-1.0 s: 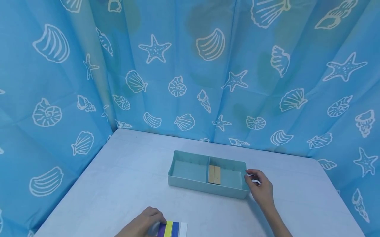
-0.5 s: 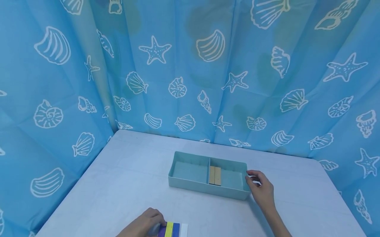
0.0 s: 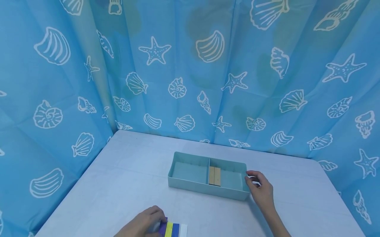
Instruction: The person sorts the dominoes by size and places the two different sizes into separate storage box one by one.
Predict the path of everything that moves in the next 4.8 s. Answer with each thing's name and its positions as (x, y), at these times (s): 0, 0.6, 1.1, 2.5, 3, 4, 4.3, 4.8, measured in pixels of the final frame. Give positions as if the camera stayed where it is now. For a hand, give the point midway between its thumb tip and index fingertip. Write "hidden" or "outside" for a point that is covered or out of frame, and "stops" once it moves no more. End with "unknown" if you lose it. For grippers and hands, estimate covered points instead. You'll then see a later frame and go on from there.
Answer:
purple domino: (163, 227) (174, 200) (189, 176) (205, 176) stops
left hand: (170, 226) (179, 201) (193, 177) (208, 174) (208, 175) (205, 166) (199, 169) (182, 221)

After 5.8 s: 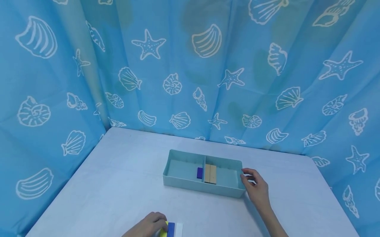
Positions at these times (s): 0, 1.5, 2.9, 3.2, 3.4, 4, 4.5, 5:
yellow domino: (164, 230) (167, 210) (194, 171) stops
left hand: (173, 234) (171, 214) (197, 170) (197, 171) (197, 171) (198, 173) (195, 171) (194, 171)

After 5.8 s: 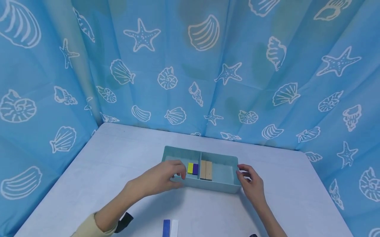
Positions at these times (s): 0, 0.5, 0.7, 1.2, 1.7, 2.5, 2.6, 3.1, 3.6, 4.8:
blue domino: (166, 228) (166, 228) (166, 228) (166, 227) (167, 227) (167, 227) (167, 227) (169, 218) (179, 193) (195, 167)
left hand: (187, 182) (177, 214) (174, 223) (172, 236) (172, 235) (172, 236) (172, 236) (172, 221) (179, 198) (196, 167)

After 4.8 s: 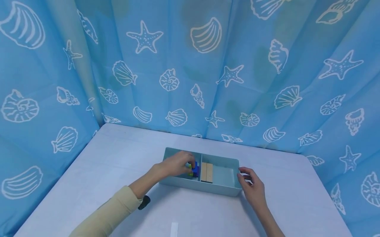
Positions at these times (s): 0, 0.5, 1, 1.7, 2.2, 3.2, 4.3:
left hand: (197, 169) (199, 170) (199, 171) (199, 171) (201, 170) (194, 196) (181, 233)

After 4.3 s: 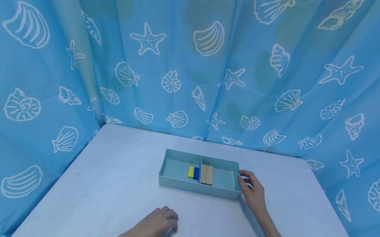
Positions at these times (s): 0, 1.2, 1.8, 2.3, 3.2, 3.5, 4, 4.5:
white domino: (173, 231) (174, 233) (174, 232) (181, 213) (191, 171) stops
left hand: (181, 235) (182, 236) (182, 234) (185, 213) (194, 172) stops

